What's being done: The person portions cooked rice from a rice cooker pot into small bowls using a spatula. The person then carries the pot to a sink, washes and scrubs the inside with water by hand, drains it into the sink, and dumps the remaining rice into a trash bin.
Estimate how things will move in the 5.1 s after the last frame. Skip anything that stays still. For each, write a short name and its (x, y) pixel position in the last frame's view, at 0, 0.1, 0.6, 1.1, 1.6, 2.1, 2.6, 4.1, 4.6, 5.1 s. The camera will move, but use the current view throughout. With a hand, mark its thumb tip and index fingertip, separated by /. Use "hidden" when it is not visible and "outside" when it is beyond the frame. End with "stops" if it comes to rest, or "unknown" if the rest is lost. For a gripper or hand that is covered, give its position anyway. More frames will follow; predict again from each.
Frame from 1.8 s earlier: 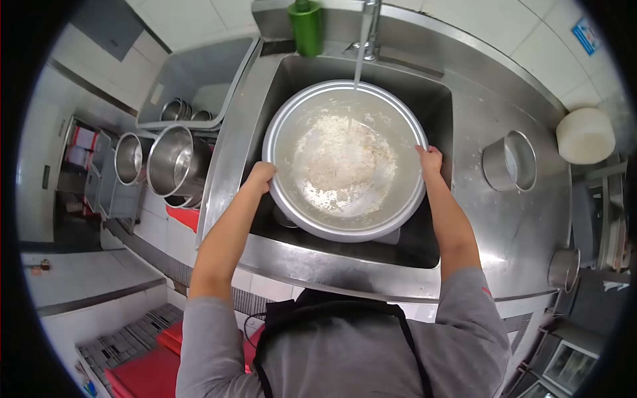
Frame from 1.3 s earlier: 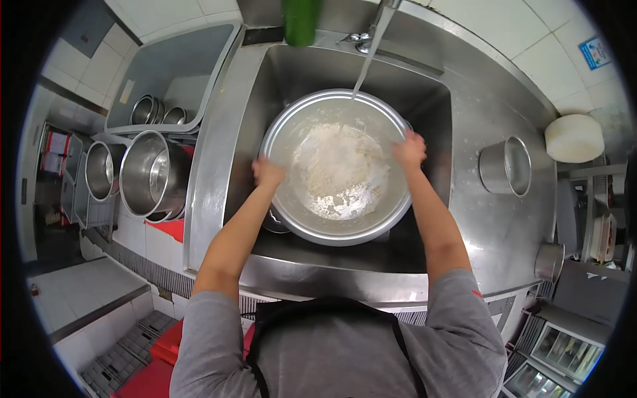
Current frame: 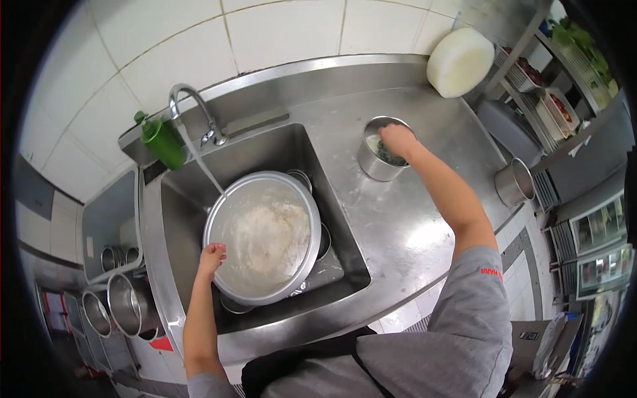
large silver rice cooker pot: (262, 237) (261, 238) (250, 246) (238, 249) (232, 246) (232, 246) (262, 239) (404, 264) (427, 222) (427, 223)
left hand: (223, 244)/(225, 246) (224, 261)/(224, 263) (216, 279)/(211, 280) (210, 266)/(204, 262) (220, 158)/(227, 160) (234, 212)/(231, 196) (222, 269)/(217, 274) (324, 288)/(316, 271) (367, 237)/(358, 228) (378, 246)/(364, 233)
right hand: (391, 139)/(389, 137) (386, 153)/(382, 153) (373, 128)/(363, 120) (202, 201)/(205, 203) (219, 204)/(222, 205) (219, 205)/(221, 199) (275, 165)/(279, 165) (492, 196)/(492, 197) (387, 255)/(373, 240) (368, 194)/(372, 172)

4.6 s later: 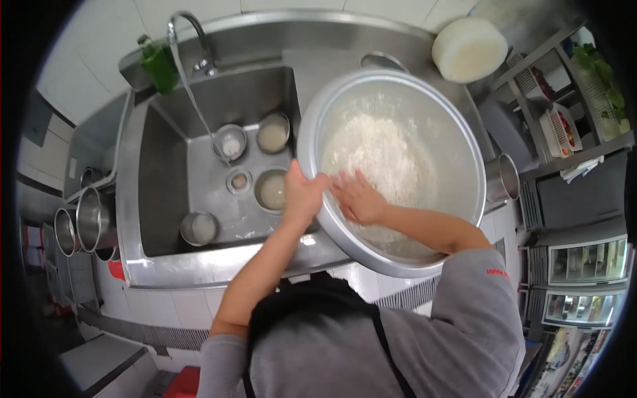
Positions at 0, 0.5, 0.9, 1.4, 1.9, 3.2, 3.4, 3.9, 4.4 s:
left hand: (322, 169)/(315, 159) (330, 180)/(320, 165) (335, 192)/(321, 180) (340, 193)/(325, 180) (315, 120)/(305, 115) (328, 113)/(308, 97) unknown
right hand: (346, 205)/(334, 185) (340, 140)/(350, 121) (371, 121)/(388, 109) (334, 195)/(330, 175) (323, 170)/(324, 149) (370, 85)/(386, 91) (337, 104)/(352, 98) (322, 156)/(319, 135) (319, 163)/(316, 145)

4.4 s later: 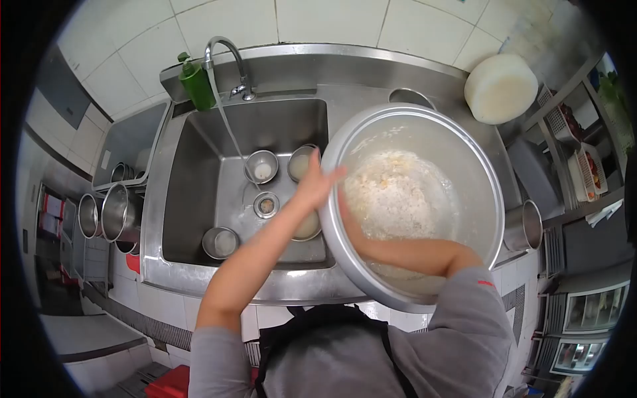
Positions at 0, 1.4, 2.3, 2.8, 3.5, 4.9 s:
large silver rice cooker pot: (411, 207) (394, 195) (394, 206) (396, 208) (396, 209) (382, 212)
left hand: (343, 165)/(316, 145) (335, 162)/(318, 130) (334, 173)/(324, 162) (337, 185)/(330, 175) (342, 191)/(335, 180) (338, 204)/(333, 192)
right hand: (338, 203)/(338, 185) (364, 181)/(374, 161) (354, 216)/(353, 197) (349, 240)/(350, 219) (375, 221)/(375, 198) (361, 187)/(367, 171)

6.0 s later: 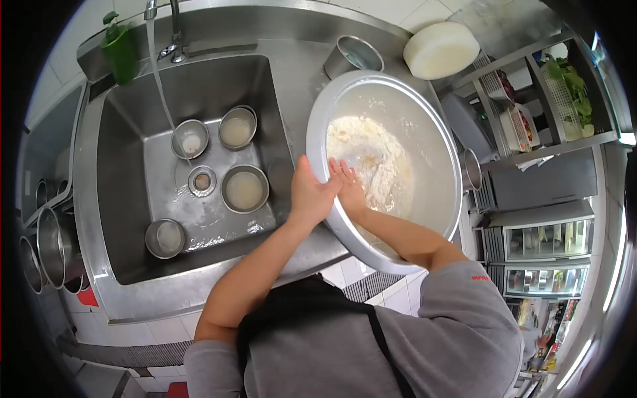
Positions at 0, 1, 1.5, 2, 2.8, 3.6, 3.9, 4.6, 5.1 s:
large silver rice cooker pot: (383, 171) (381, 172) (379, 173) (379, 174) (383, 176) (388, 183) (393, 183) stops
left hand: (339, 170)/(324, 156) (337, 178)/(323, 161) (333, 176)/(320, 160) (334, 177)/(320, 161) (335, 176)/(323, 157) (332, 176)/(318, 159) (331, 173)/(318, 157) (330, 175)/(317, 157) (329, 179)/(315, 153)
right hand: (331, 179)/(330, 163) (368, 181)/(372, 166) (363, 191)/(369, 170) (368, 193)/(373, 178) (377, 176)/(377, 159) (374, 198)/(362, 185) (369, 163)/(364, 157) (358, 120)/(358, 119) (320, 153)/(320, 138)

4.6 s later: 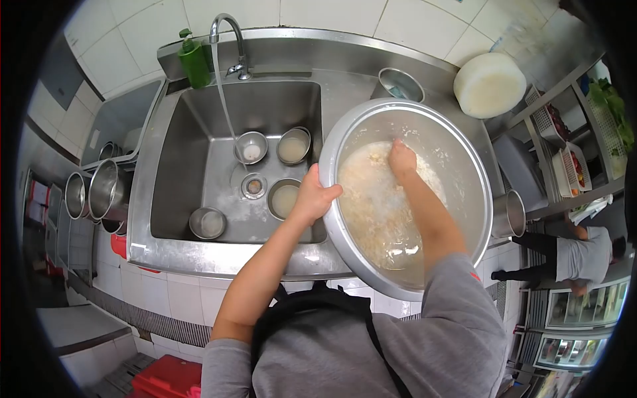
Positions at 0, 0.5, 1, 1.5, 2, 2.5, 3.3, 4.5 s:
large silver rice cooker pot: (405, 199) (405, 199) (401, 194) (410, 194) (396, 187) (401, 186) (395, 185) (390, 183)
left hand: (339, 184)/(333, 168) (339, 187)/(333, 165) (334, 181)/(328, 161) (325, 194)/(324, 193) (339, 203)/(315, 174) (338, 135)/(322, 109) (334, 151)/(317, 120) (335, 147)/(323, 127)
right hand: (394, 149)/(396, 148) (350, 173)/(353, 159) (334, 221)/(330, 210) (365, 134)/(356, 132) (407, 118)/(416, 128) (372, 104)/(379, 112) (343, 166)/(348, 169) (414, 183)/(415, 171)

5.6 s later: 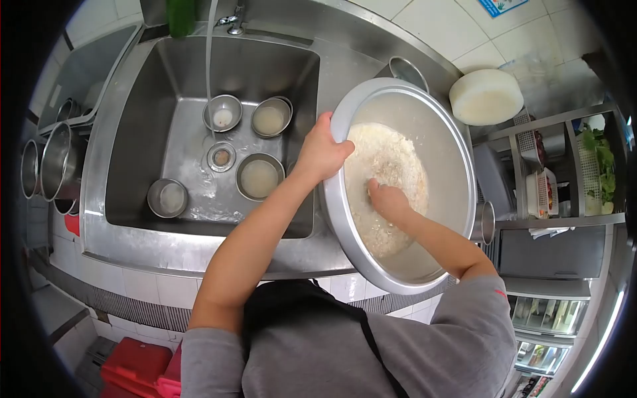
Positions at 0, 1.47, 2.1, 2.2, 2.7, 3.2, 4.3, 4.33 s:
right hand: (380, 184)/(381, 175) (390, 169)/(392, 162) (392, 161)/(394, 155) (402, 152)/(404, 149) (404, 198)/(406, 186) (393, 176)/(395, 166) (371, 146)/(376, 136) (363, 153)/(366, 142)

